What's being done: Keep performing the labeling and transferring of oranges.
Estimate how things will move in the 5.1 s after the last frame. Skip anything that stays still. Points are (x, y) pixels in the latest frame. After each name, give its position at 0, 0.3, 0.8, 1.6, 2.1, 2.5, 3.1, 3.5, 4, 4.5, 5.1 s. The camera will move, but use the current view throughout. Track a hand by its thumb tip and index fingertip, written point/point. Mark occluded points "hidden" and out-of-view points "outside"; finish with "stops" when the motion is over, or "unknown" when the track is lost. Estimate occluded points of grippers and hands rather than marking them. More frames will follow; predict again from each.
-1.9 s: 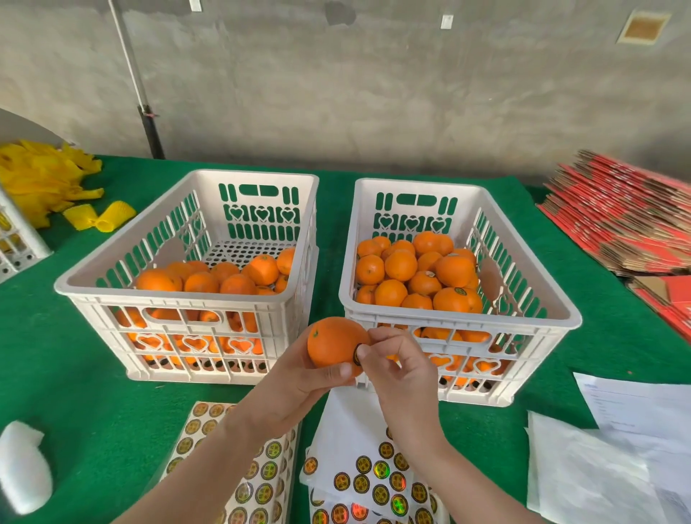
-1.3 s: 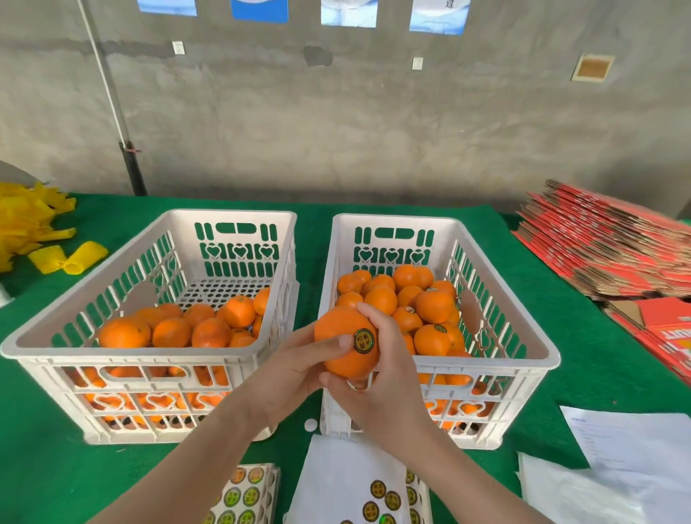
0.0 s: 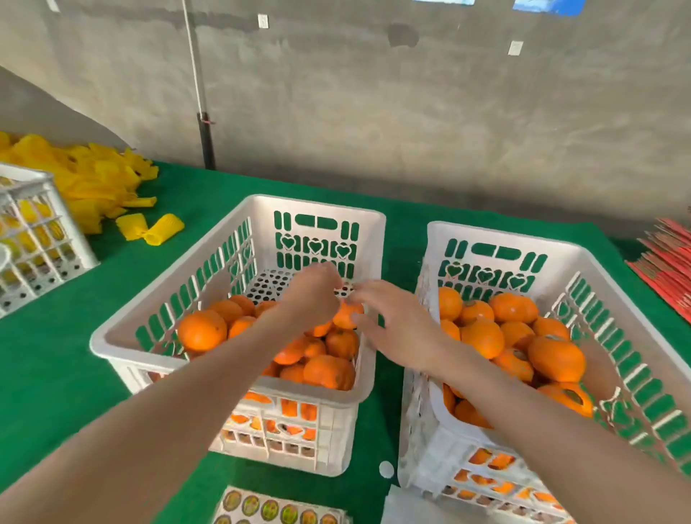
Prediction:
orange: (289, 348) (283, 348) (322, 292) outside outside outside outside (416, 522) outside outside (457, 506)
round holographic sticker: hidden hidden hidden hidden outside outside outside outside outside outside (481, 514)
left hand: (320, 293)/(336, 281) (303, 353)/(294, 337) (348, 315)/(335, 250) outside outside/(408, 511) outside outside/(421, 497) (419, 521)/(424, 497) outside outside/(430, 481) outside/(450, 448)
right hand: (353, 309)/(346, 299) (337, 332)/(327, 323) (392, 383)/(375, 364) outside outside outside outside outside outside outside (487, 493)/(477, 497)

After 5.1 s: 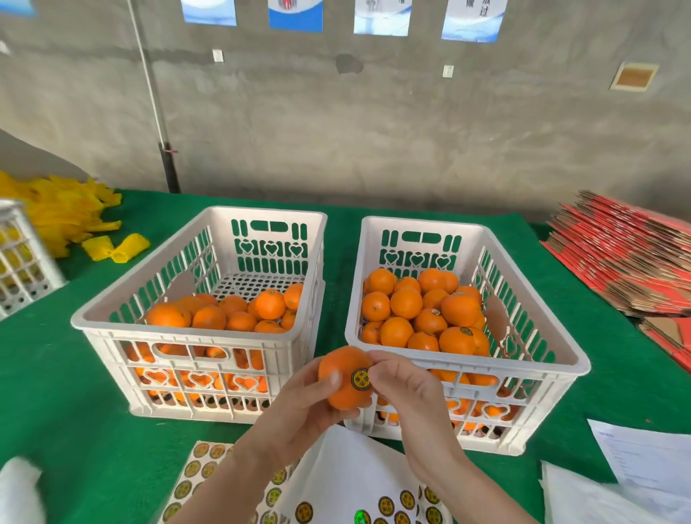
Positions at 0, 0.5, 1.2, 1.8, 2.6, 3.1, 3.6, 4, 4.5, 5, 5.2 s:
orange: (347, 377) (347, 368) (373, 345) (410, 257) (389, 261) (376, 263) stops
orange: (269, 327) (269, 327) (269, 327) (269, 327) (269, 327) (262, 296) (254, 257) (322, 439) (324, 472) (331, 472) (331, 468)
partly used sticker sheet: (354, 486) (354, 486) (354, 486) (354, 486) (354, 486) (354, 486) (354, 486) (355, 505) (365, 505) (374, 506) (377, 504)
round holographic sticker: (362, 379) (364, 371) (392, 347) (412, 247) hidden hidden hidden hidden hidden hidden hidden
round holographic sticker: (304, 511) (304, 511) (304, 511) (304, 511) (304, 511) (304, 511) (304, 511) (303, 510) outside (339, 517) (342, 513)
left hand: (350, 380)/(357, 359) (353, 371)/(358, 348) (371, 314)/(378, 327) (395, 322)/(399, 309) (323, 281)/(332, 276) unknown
right hand: (367, 368)/(358, 368) (356, 369)/(362, 377) (342, 377)/(378, 314) (404, 265)/(421, 239) (337, 231)/(337, 216) (267, 285)/(264, 266) (312, 354)/(302, 345) (336, 481)/(332, 478) (344, 503)/(336, 493) (342, 516)/(340, 502) (342, 511)/(340, 505)

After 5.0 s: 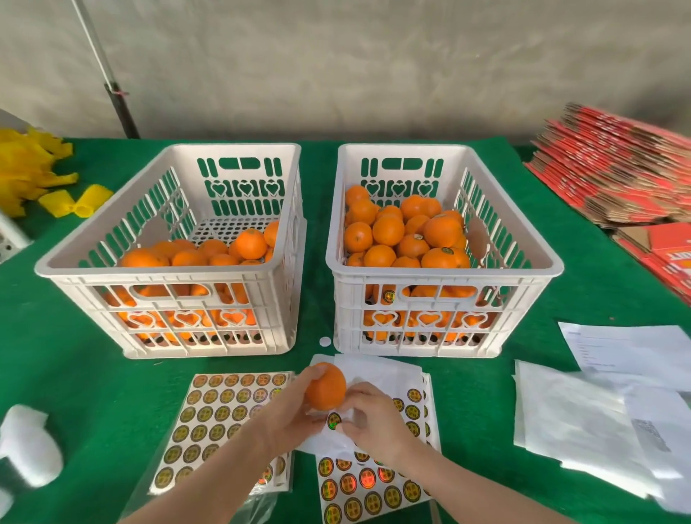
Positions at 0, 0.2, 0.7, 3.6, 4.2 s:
orange: (324, 386) (324, 382) (332, 336) hidden hidden
orange: (272, 233) (272, 233) (272, 233) (244, 187) (330, 380)
round holographic sticker: (335, 420) (337, 416) (357, 327) hidden hidden
left hand: (330, 369)/(330, 381) (330, 364)/(328, 376) (343, 360)/(341, 308) (249, 197)/(246, 170) (348, 380)/(342, 370)
right hand: (338, 420)/(335, 410) (338, 416)/(335, 411) (361, 327)/(353, 327) (282, 211)/(273, 209) (383, 405)/(367, 390)

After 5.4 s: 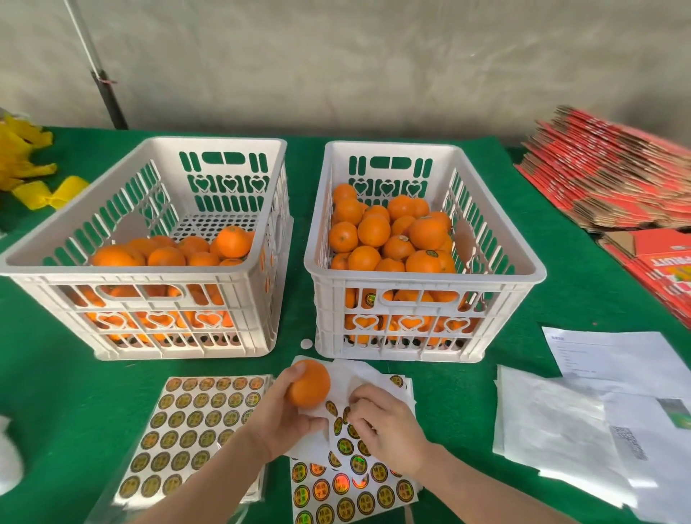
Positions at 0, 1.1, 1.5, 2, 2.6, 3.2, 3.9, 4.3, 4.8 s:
orange: (309, 384) (314, 381) (313, 349) (316, 329) (311, 305) (353, 262) (338, 261) stops
round holographic sticker: (349, 414) (362, 372) (342, 350) (329, 334) (326, 313) (353, 250) hidden hidden hidden
round holographic sticker: hidden hidden hidden (324, 446) (324, 446) (324, 446) (337, 460) (338, 444) (328, 419)
left hand: (313, 369)/(323, 375) (331, 388)/(320, 350) (331, 391)/(332, 325) (313, 311)/(334, 308) (308, 289)/(328, 280) (304, 220)/(317, 222) (315, 425)/(306, 421) (318, 408)/(321, 406) (307, 419)/(309, 414)
right hand: (352, 411)/(356, 419) (367, 373)/(366, 379) (342, 349)/(338, 356) (329, 330)/(331, 339) (312, 312)/(339, 278) (360, 266)/(355, 251) (343, 425)/(332, 416) (342, 431)/(338, 428) (336, 413)/(332, 416)

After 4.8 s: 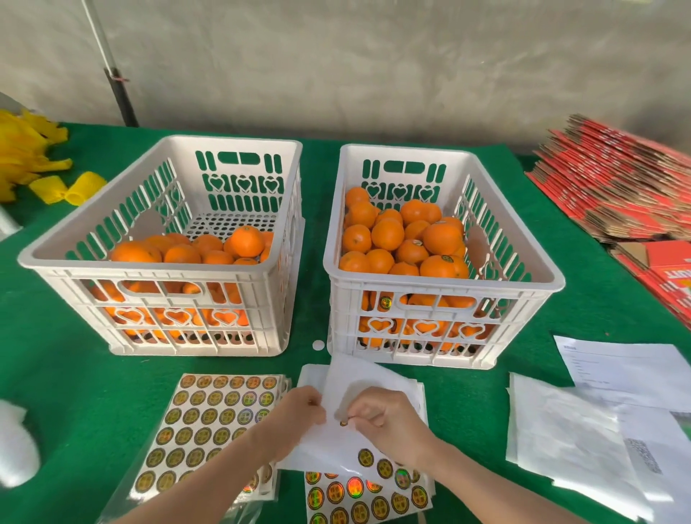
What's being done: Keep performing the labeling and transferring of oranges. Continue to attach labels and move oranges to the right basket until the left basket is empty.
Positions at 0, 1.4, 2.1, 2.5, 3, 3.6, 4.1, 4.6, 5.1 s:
orange: hidden (218, 190) (324, 229) (339, 243) (385, 229) (410, 245) stops
orange: (246, 241) (246, 241) (246, 241) (246, 241) (246, 241) (246, 241) (246, 241) (244, 206) (284, 247)
partly used sticker sheet: (354, 423) (382, 393) stops
round holographic sticker: (345, 420) (251, 195) (336, 230) (355, 243) (391, 223) (407, 234) stops
left hand: (320, 421)/(323, 416) (226, 216)/(218, 164) (345, 265)/(335, 203) (359, 277)/(350, 216) (393, 266)/(384, 203) (356, 242)/(370, 226) (227, 218)/(238, 206) (254, 214)/(239, 187) (285, 275)/(290, 229)
right hand: (351, 415)/(346, 418) (258, 203)/(255, 200) (341, 228)/(339, 235) (350, 238)/(386, 209) (364, 239)/(393, 204) (400, 243)/(416, 243) (252, 223)/(248, 215) (259, 219)/(249, 209) (407, 400)/(417, 376)

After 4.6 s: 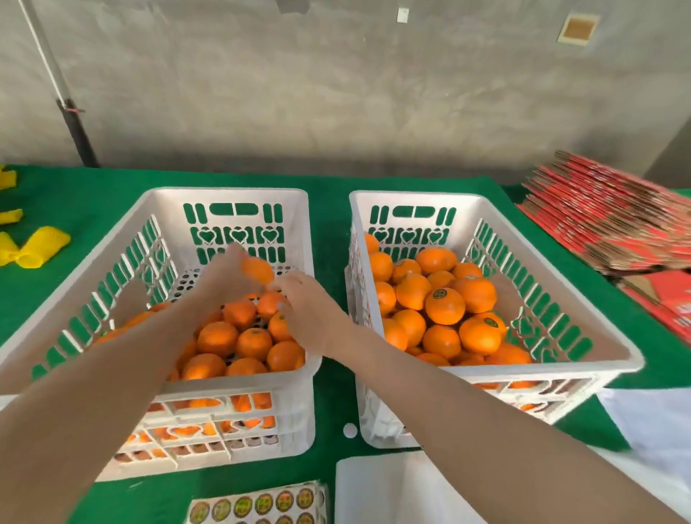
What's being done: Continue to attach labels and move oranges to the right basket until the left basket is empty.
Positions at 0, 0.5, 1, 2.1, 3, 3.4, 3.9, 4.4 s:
orange: (254, 273) (359, 372) (426, 493) (390, 470) (438, 464) (436, 423) (426, 405) (433, 395)
partly used sticker sheet: (437, 495) (437, 495) outside outside outside stops
round holographic sticker: hidden hidden hidden outside (512, 388) (512, 386) (468, 412) (471, 409)
left hand: (270, 285)/(248, 253) (407, 453)/(371, 351) outside/(439, 473) (432, 498)/(401, 459) (480, 513)/(449, 418) (450, 417)/(445, 393) (439, 396)/(436, 366) (438, 390)/(439, 355)
right hand: (284, 298)/(270, 286) (475, 504)/(474, 464) (471, 494)/(488, 505) (474, 513)/(482, 518) outside/(506, 397) (452, 485)/(497, 415) (477, 406)/(457, 380) (481, 407)/(464, 383)

